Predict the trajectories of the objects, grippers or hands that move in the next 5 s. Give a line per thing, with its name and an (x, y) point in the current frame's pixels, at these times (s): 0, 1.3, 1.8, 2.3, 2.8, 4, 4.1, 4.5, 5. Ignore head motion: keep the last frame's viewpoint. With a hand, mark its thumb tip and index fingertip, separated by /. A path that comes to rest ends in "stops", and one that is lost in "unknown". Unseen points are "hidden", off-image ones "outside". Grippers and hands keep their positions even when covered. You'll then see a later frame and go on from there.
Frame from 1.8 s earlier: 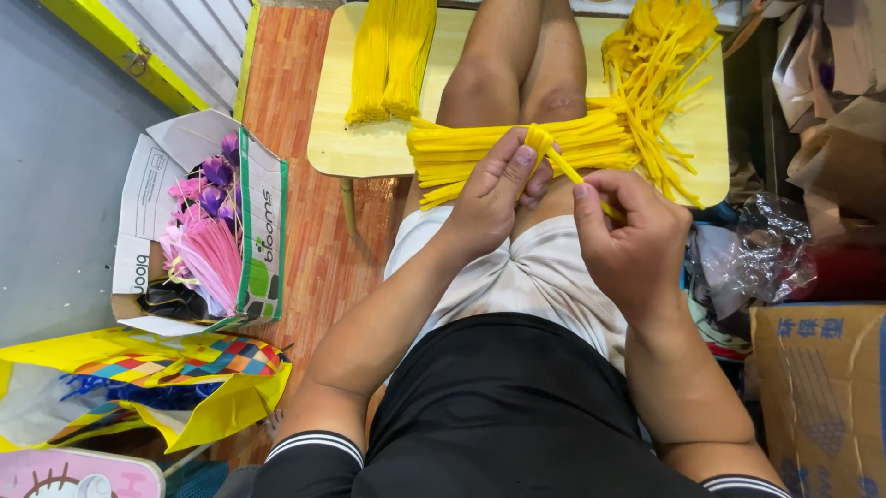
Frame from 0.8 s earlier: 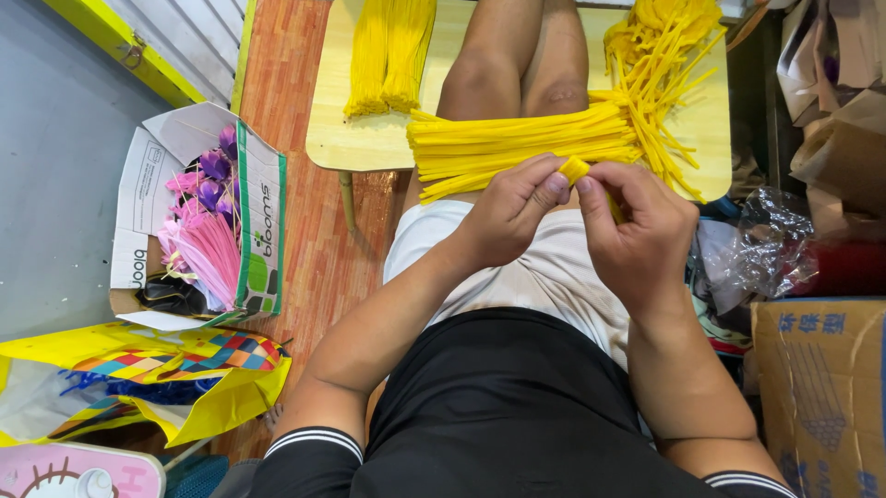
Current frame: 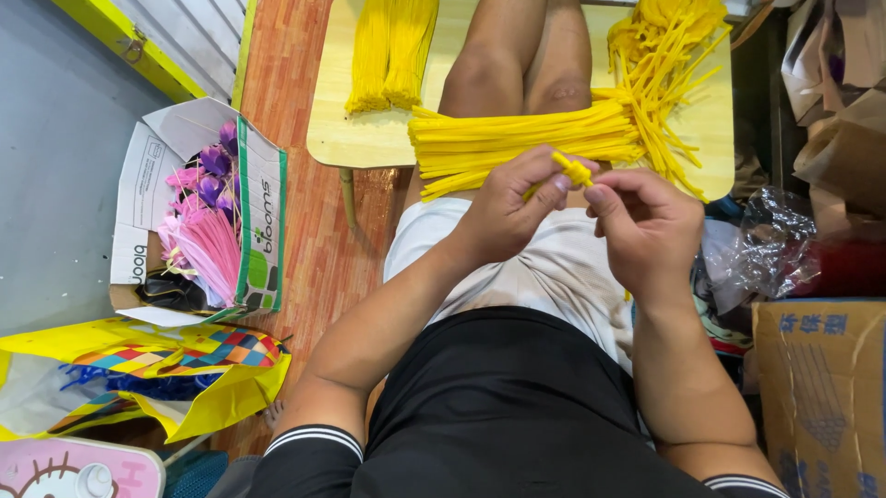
yellow pipe cleaner petal with stem: (576, 172) (576, 210) (564, 213) (613, 167) (627, 180) (561, 180) (574, 197) (606, 247) (565, 229)
left hand: (571, 177)/(580, 200) (586, 203)/(572, 214) (588, 205)/(586, 209) (581, 185)/(584, 200) (590, 207)/(572, 223) (546, 188)/(539, 177) (554, 200)/(547, 192) (555, 240)/(538, 234) (554, 235)/(547, 237)
right hand: (591, 181)/(595, 182) (611, 146)/(607, 151) (580, 162)/(578, 152) (746, 104)/(728, 97) (761, 86)/(736, 101) (568, 190)/(552, 201) (575, 190)/(552, 209) (561, 235)/(557, 238) (619, 203)/(632, 185)

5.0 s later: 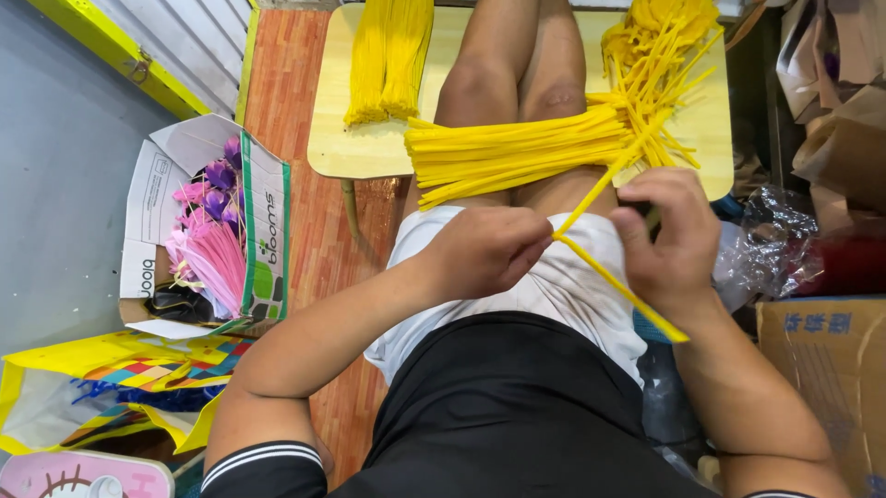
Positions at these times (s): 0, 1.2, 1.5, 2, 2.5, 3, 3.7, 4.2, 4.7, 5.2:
yellow pipe cleaner petal with stem: (559, 235) (560, 230) (557, 220) (685, 27) hidden hidden hidden hidden hidden hidden
small bunch of yellow pipe cleaners: hidden hidden hidden hidden hidden hidden (501, 189) (550, 184) (538, 209) (523, 231)
left hand: (548, 241)/(542, 243) (550, 239)/(546, 244) (550, 224)/(553, 238) (504, 181)/(503, 168) (481, 170)/(479, 164) (446, 164)/(451, 164) (483, 188)/(490, 179) (475, 176)/(486, 185) (507, 153)/(539, 148) (469, 129)/(486, 139)
right hand: (611, 208)/(624, 190) (554, 230)/(562, 234) (551, 228)/(556, 225) (706, 37)/(697, 38) (592, 127)/(591, 118) (512, 186)/(512, 174) (519, 196)/(516, 189) (594, 188)/(594, 185) (545, 220)/(548, 209) (548, 274)/(528, 265)

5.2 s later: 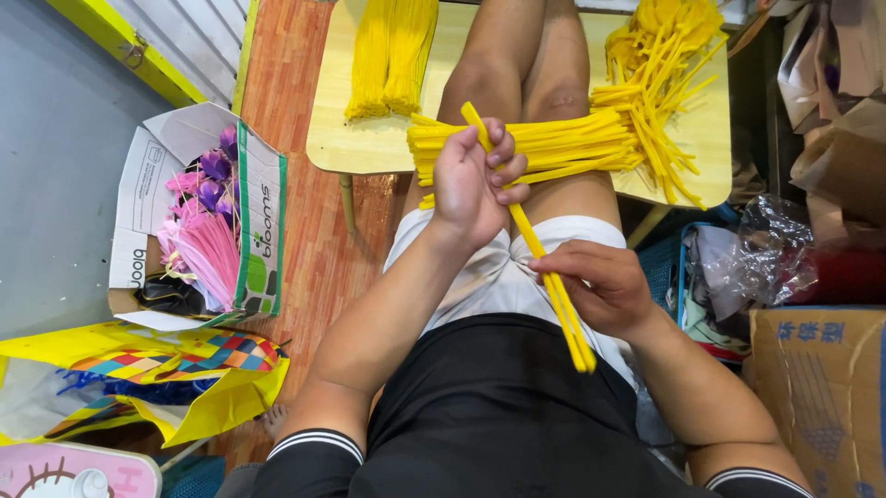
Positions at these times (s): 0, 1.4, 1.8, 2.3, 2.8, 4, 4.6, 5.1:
small bunch of yellow pipe cleaners: (527, 232) (524, 184) (528, 192) (520, 215) (534, 219) (560, 197) (535, 191) (535, 190)
left hand: (475, 127)/(493, 138) (524, 143)/(529, 154) (534, 151)/(537, 159) (524, 135)/(522, 158) (543, 149)/(545, 172) (557, 181)/(587, 191) (536, 170)/(548, 175) (538, 163)/(543, 174)
right hand: (551, 276)/(532, 266) (547, 232)/(517, 233) (527, 249)/(517, 242) (520, 251)/(510, 250) (548, 228)/(528, 227) (552, 221)/(547, 242) (541, 213)/(528, 216) (548, 208)/(531, 206)

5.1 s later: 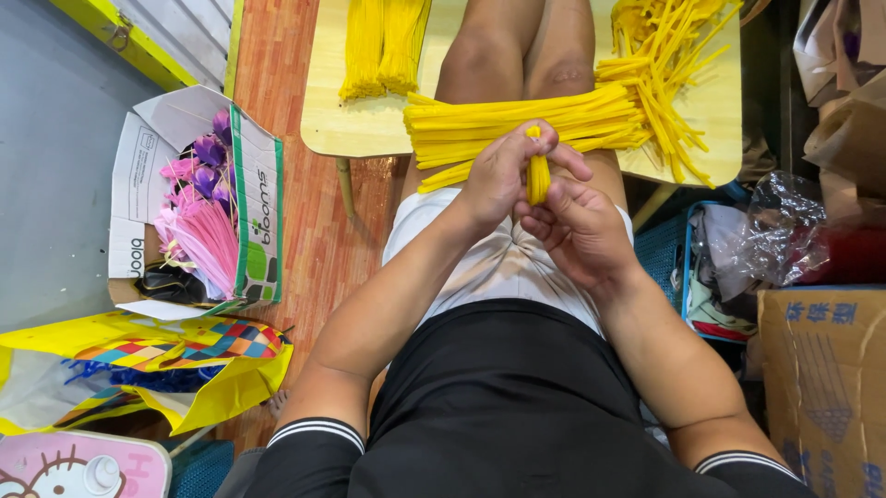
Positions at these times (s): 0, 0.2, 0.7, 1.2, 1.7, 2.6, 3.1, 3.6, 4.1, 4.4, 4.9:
small bunch of yellow pipe cleaners: (537, 170) (539, 172) (535, 167) (533, 166) (500, 224) (519, 123) (525, 123) (537, 131) (557, 158) (558, 165) (554, 155)
single yellow pipe cleaner: hidden hidden hidden hidden hidden (564, 157) (609, 146) (633, 221) (647, 279) (652, 281) (586, 157)
left hand: (540, 141)/(546, 153) (545, 150)/(552, 161) (536, 139)/(540, 145) (539, 143)/(544, 147) (515, 210)/(524, 202) (513, 127)/(526, 151) (519, 127)/(523, 144) (525, 140)/(550, 141) (543, 157)/(550, 172) (547, 166)/(552, 180) (545, 148)/(563, 179)
right hand: (550, 188)/(533, 187) (540, 196)/(530, 193) (540, 187)/(522, 195) (536, 188)/(527, 196) (512, 240)/(511, 235) (627, 132)/(630, 125) (718, 104)/(731, 104) (594, 151)/(598, 139) (567, 165)/(564, 173) (571, 169)/(567, 174) (598, 155)/(579, 149)

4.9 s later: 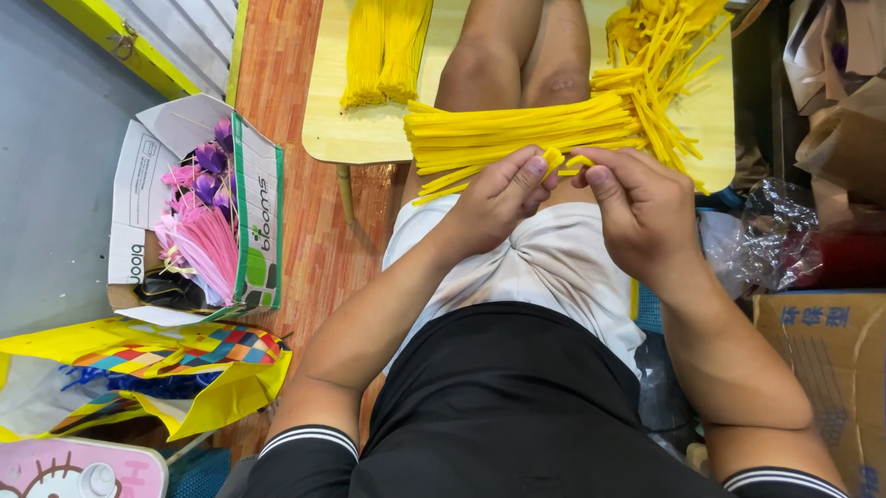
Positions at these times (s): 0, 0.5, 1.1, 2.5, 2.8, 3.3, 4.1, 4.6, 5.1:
small bunch of yellow pipe cleaners: (550, 162) (546, 170) (565, 162) (541, 179) (556, 172) (520, 148) (533, 199) (548, 210) (550, 194)
single yellow pipe cleaner: (581, 163) (571, 167) (577, 173) (644, 292) (638, 285) (551, 180) (565, 231) (565, 247) (602, 166)
left hand: (541, 155)/(559, 185) (541, 162)/(567, 158) (549, 165)/(565, 158) (553, 179)/(561, 171) (565, 181)/(578, 176) (523, 150)/(539, 140) (564, 188)/(557, 202) (578, 206)/(580, 209) (561, 192)/(567, 190)
right hand: (592, 162)/(574, 155) (579, 163)/(580, 158) (579, 170)/(581, 168) (581, 213)/(577, 201) (579, 188)/(571, 210) (573, 203)/(574, 186) (575, 155)/(568, 147) (570, 153)/(565, 141) (729, 87)/(704, 89)

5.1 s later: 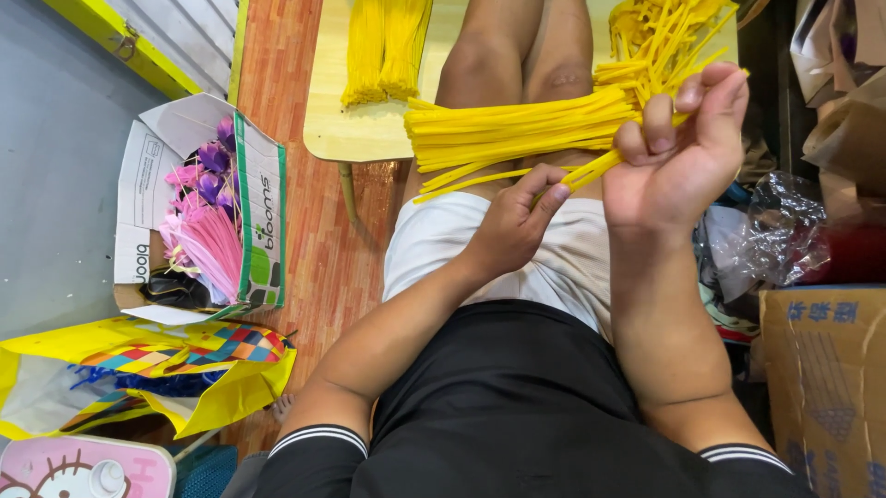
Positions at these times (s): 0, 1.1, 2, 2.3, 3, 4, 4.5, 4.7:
small bunch of yellow pipe cleaners: (554, 191) (545, 174) (563, 236) (569, 259) hidden (549, 214) (673, 42) (669, 15)
single yellow pipe cleaner: (606, 162) hidden (644, 209) (654, 330) (591, 167) (590, 172) (754, 6) outside
left hand: (565, 189)/(570, 187) (544, 184)/(528, 186) (548, 211)/(538, 199) (567, 255)/(552, 275) (535, 198)/(531, 196) (545, 212)/(543, 232) (531, 159)/(527, 131) (513, 153)/(511, 137)
right hand: (736, 80)/(711, 83) (566, 167)/(568, 173) (552, 195)/(547, 196) (574, 258)/(567, 260) (547, 199)/(543, 206) (551, 212)/(554, 212) (717, 55)/(710, 57) (707, 24)/(706, 22)

